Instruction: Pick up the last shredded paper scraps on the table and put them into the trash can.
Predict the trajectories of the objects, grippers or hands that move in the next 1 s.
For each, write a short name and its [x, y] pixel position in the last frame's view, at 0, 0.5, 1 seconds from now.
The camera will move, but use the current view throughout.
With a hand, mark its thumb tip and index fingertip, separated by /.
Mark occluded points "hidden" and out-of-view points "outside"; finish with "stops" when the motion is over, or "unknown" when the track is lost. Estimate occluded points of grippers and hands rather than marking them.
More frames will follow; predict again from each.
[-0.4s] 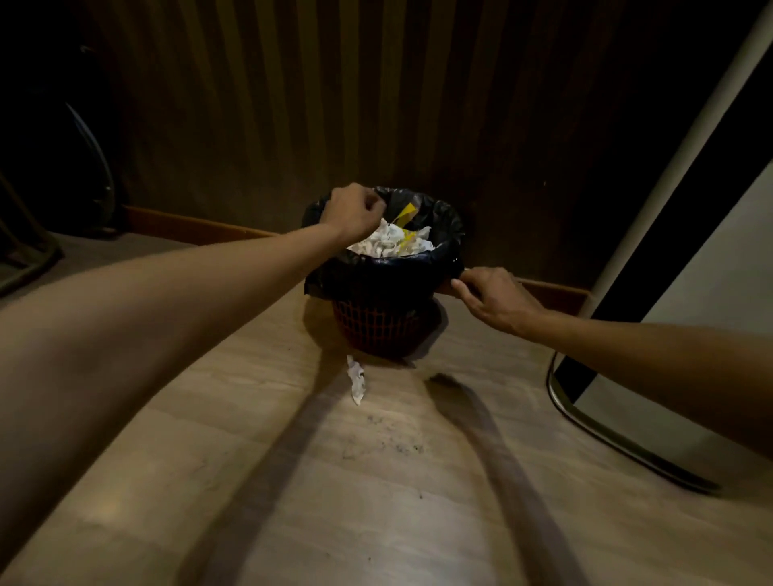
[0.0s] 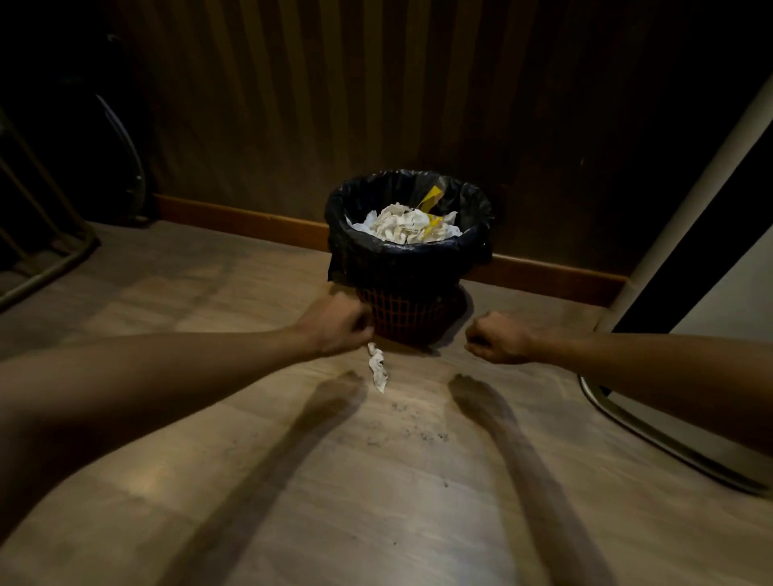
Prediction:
white paper scrap: [378, 367] [378, 367] [391, 354]
left hand: [369, 327]/[359, 327] [372, 379]/[381, 367] [392, 346]/[391, 341]
right hand: [469, 345]/[480, 349] [477, 360]/[480, 364] [469, 357]/[472, 360]

